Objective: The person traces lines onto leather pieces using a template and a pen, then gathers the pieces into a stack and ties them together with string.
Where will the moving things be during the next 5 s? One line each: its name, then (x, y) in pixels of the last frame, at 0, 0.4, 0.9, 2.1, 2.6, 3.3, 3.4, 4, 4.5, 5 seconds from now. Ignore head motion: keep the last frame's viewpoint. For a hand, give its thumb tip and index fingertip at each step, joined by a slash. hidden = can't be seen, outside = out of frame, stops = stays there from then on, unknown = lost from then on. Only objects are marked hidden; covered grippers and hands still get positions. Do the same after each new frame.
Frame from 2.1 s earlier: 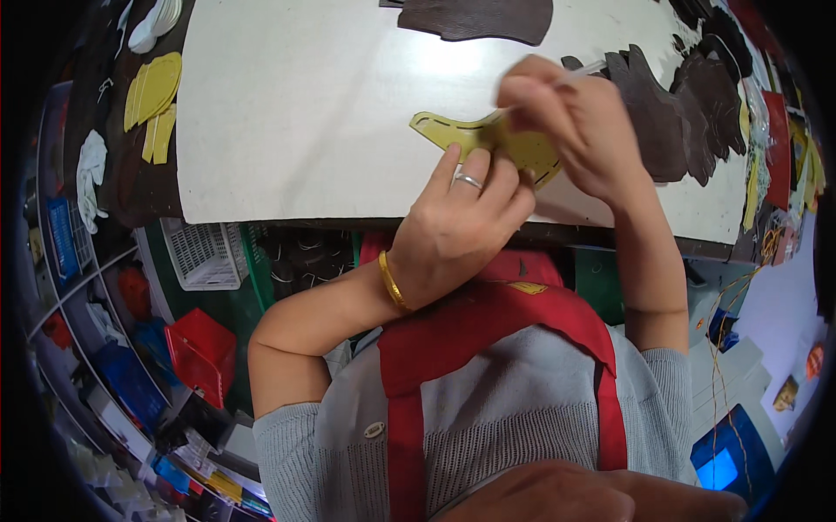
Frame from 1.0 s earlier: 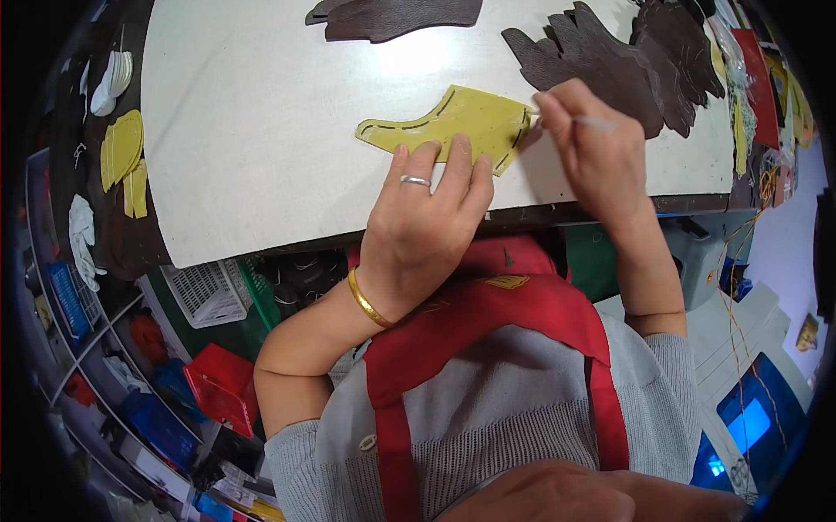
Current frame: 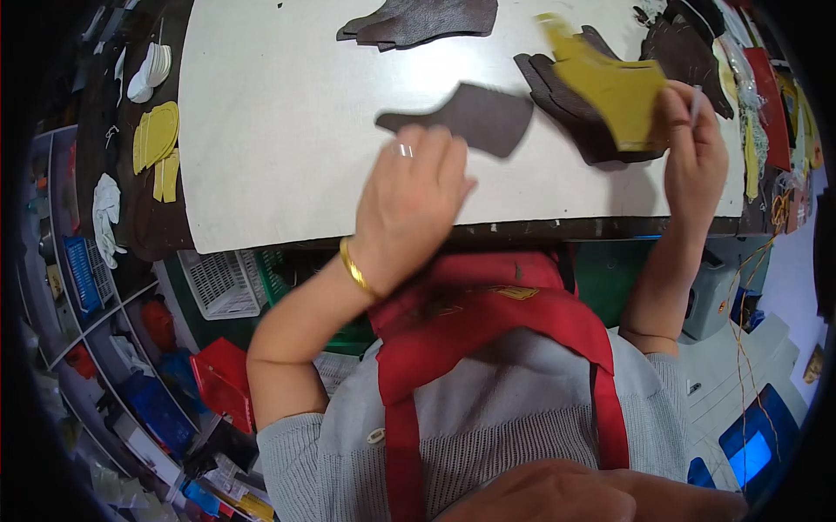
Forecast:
yellow template: (611, 91) (466, 151) (470, 147) (470, 148) (475, 147) (594, 102) (618, 94) (478, 152) stops
white marking pen: (695, 104) (528, 122) (540, 98) (578, 123) (511, 84) (635, 108) (666, 128) (530, 128) (540, 124) (541, 99)
brown leather piece: (470, 120) (487, 185) (484, 184) hidden hidden (584, 120) (582, 95) (582, 95) hidden hidden
brown leather piece: (438, 21) (438, 21) (438, 21) (438, 21) (438, 21) (433, 5) (450, 53) (485, 186) (487, 188) hidden
left hand: (459, 181)/(457, 138) (469, 230)/(459, 174) (441, 196)/(452, 170) (474, 210)/(492, 179) (464, 191)/(473, 175) (442, 78)/(450, 42) (437, 108)/(439, 88) (470, 225)/(461, 177) (444, 191)/(461, 164) (473, 211)/(487, 180)
right hand: (654, 94)/(648, 84) (502, 119)/(507, 115) (514, 129)/(522, 98) (522, 115)/(536, 120) (508, 107)/(520, 104) (616, 118)/(635, 109) (651, 103)/(658, 92) (501, 126)/(508, 115) (516, 135)/(522, 108) (505, 106)/(492, 89)

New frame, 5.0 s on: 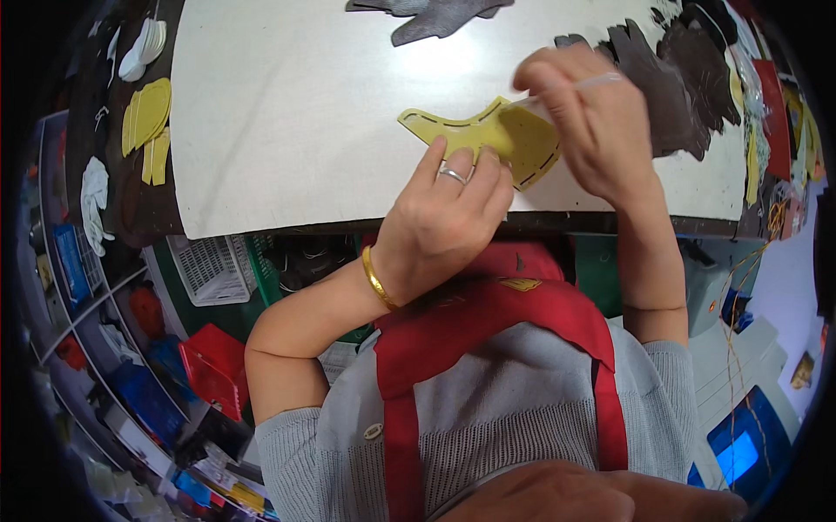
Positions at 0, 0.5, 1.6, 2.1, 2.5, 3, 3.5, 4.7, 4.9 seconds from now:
yellow template: (494, 138) (494, 138) (562, 98) (525, 122) (484, 135) stops
white marking pen: (568, 89) (527, 98) (626, 102) (622, 108) (546, 117) (560, 100) (543, 64) (617, 130) (528, 84)
brown leather piece: hidden hidden (606, 154) (609, 67) (609, 67) hidden hidden hidden hidden
brown leather piece: (447, 17) (447, 17) (447, 17) (483, 149) (498, 176) (509, 176) hidden hidden hidden
left hand: (486, 199)/(502, 167) (495, 202)/(511, 171) (489, 130)/(501, 103) (469, 207)/(478, 169) (477, 218)/(473, 165) (449, 175)/(477, 149) (480, 199)/(501, 173) (482, 193)/(500, 178) (484, 192)/(501, 176)
right hand: (531, 93)/(517, 74) (480, 99)/(502, 88) (610, 102)/(610, 91) (584, 99)/(577, 89) (521, 109)/(523, 100) (536, 127)/(550, 94) (488, 81)/(470, 79) (543, 126)/(548, 132) (503, 81)/(514, 85)

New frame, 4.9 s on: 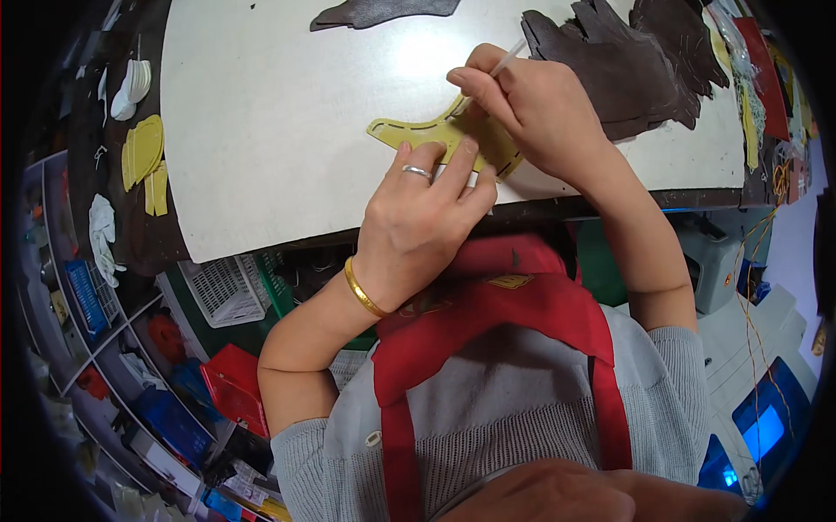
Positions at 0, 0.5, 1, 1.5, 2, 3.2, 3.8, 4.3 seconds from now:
yellow template: (460, 136) (476, 132) (647, 51) (450, 127) (455, 125) (454, 128) (454, 128) (464, 125)
white marking pen: (489, 76) (502, 110) (711, 86) (508, 96) (522, 82) (479, 56) (565, 128) (474, 82)
brown leather piece: (389, 9) (389, 9) (429, 27) (477, 163) (473, 162) hidden hidden (513, 161)
left hand: (465, 189)/(480, 171) (469, 172)/(469, 162) (432, 91)/(428, 62) (461, 210)/(450, 159) (430, 178)/(438, 149) (466, 194)/(479, 162) (462, 186)/(474, 161) (451, 162)/(450, 160)
right hand: (460, 77)/(476, 79) (505, 118)/(517, 99) (678, 77)/(680, 69) (483, 97)/(486, 86) (502, 104)/(505, 72) (436, 80)/(463, 69) (502, 123)/(532, 130) (484, 103)/(504, 85)

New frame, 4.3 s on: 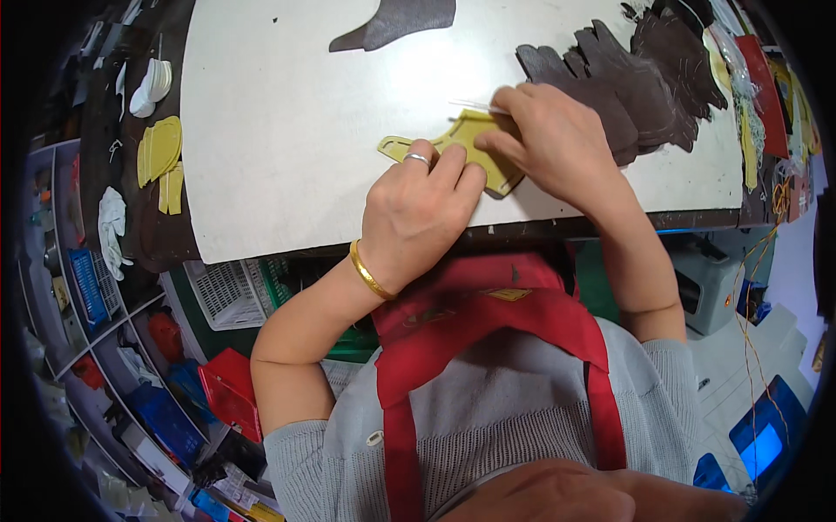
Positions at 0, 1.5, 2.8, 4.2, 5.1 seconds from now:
yellow template: (468, 147) (450, 143) (448, 144) (518, 137) (761, 152)
white marking pen: (478, 106) (504, 91) (525, 88) hidden (647, 93)
stack of brown leather pieces: (640, 85) (640, 85) (640, 85) (640, 85) (625, 104)
brown leather piece: (512, 183) (571, 76) hidden hidden hidden
left hand: (454, 182)/(453, 179) (415, 187)/(431, 161) (451, 202)/(470, 169) (466, 168)/(478, 157) (538, 140)/(624, 54)
right hand: (487, 126)/(507, 109) (496, 123)/(501, 96) (481, 99)/(499, 101) (494, 139)/(507, 116) (633, 118)/(649, 90)

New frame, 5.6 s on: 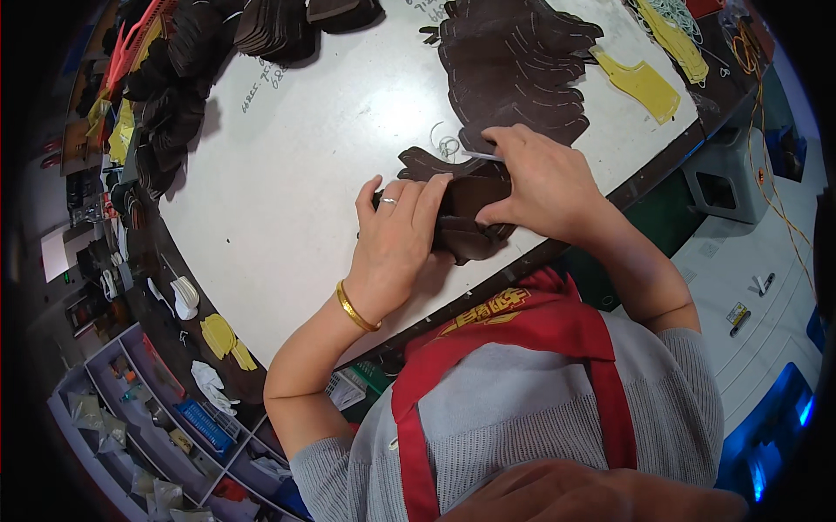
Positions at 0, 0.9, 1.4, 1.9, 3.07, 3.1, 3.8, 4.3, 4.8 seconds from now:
white marking pen: (481, 155) (501, 151) hidden hidden hidden hidden (403, 68) (432, 112) (415, 154)
stack of brown leather pieces: (460, 209) (479, 252) (543, 183) (539, 145) (458, 156) (455, 150) (352, 96) (378, 113) (368, 114)
left hand: (439, 251)/(449, 172) (453, 273)/(467, 234) (526, 218)/(527, 165) (533, 206)/(529, 146) (431, 227)/(395, 184) (430, 222)/(391, 179) (410, 116)/(321, 91) (413, 157)/(312, 80) (391, 135)/(305, 75)
right hand: (494, 203)/(491, 143) (501, 194)/(485, 148) (516, 32)/(537, 15) (513, 68)/(510, 33) (529, 128)/(511, 75) (522, 125)/(504, 71) (385, 87)/(402, 99) (407, 32)/(387, 30) (316, 60)/(306, 61)

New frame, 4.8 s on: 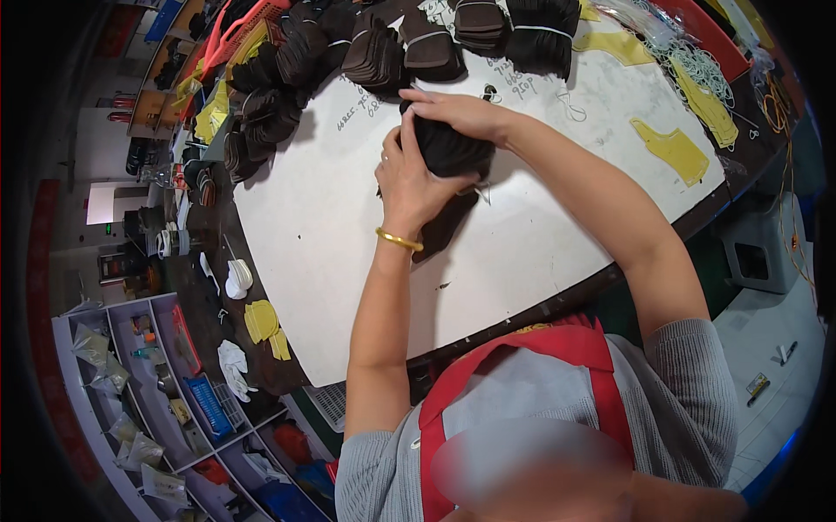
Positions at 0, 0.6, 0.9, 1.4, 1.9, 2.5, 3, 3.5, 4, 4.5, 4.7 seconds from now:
white marking pen: (481, 194) (479, 253) (477, 199) (489, 158) (557, 171) (528, 134) (524, 184) (532, 167) (538, 150) (561, 153) (570, 155)
stack of brown leather pieces: (447, 154) (453, 262) (452, 236) (432, 206) (479, 171) (470, 157) (473, 171) (457, 169) (445, 147) (438, 146) (438, 140)
white string loop: hidden (446, 260) (434, 228) (419, 193) (553, 185) (571, 180) (587, 176) stops
left hand: (463, 175)/(400, 111) (433, 236)/(466, 222) (426, 214)/(454, 198) (411, 187)/(388, 169) (500, 181)/(447, 120) (498, 181)/(416, 117) (492, 225)/(409, 133) (478, 222)/(391, 146) (467, 186)/(383, 118) (467, 183)/(396, 112) (460, 173)/(403, 112)
right hand: (411, 101)/(400, 99) (458, 256)/(461, 218) (460, 224)/(463, 200) (464, 212)/(481, 199) (538, 194)/(551, 168) (509, 170)/(510, 166) (505, 124)/(483, 114) (454, 99)/(437, 96) (523, 81)/(500, 76) (456, 127)/(452, 107) (470, 122)/(461, 102)

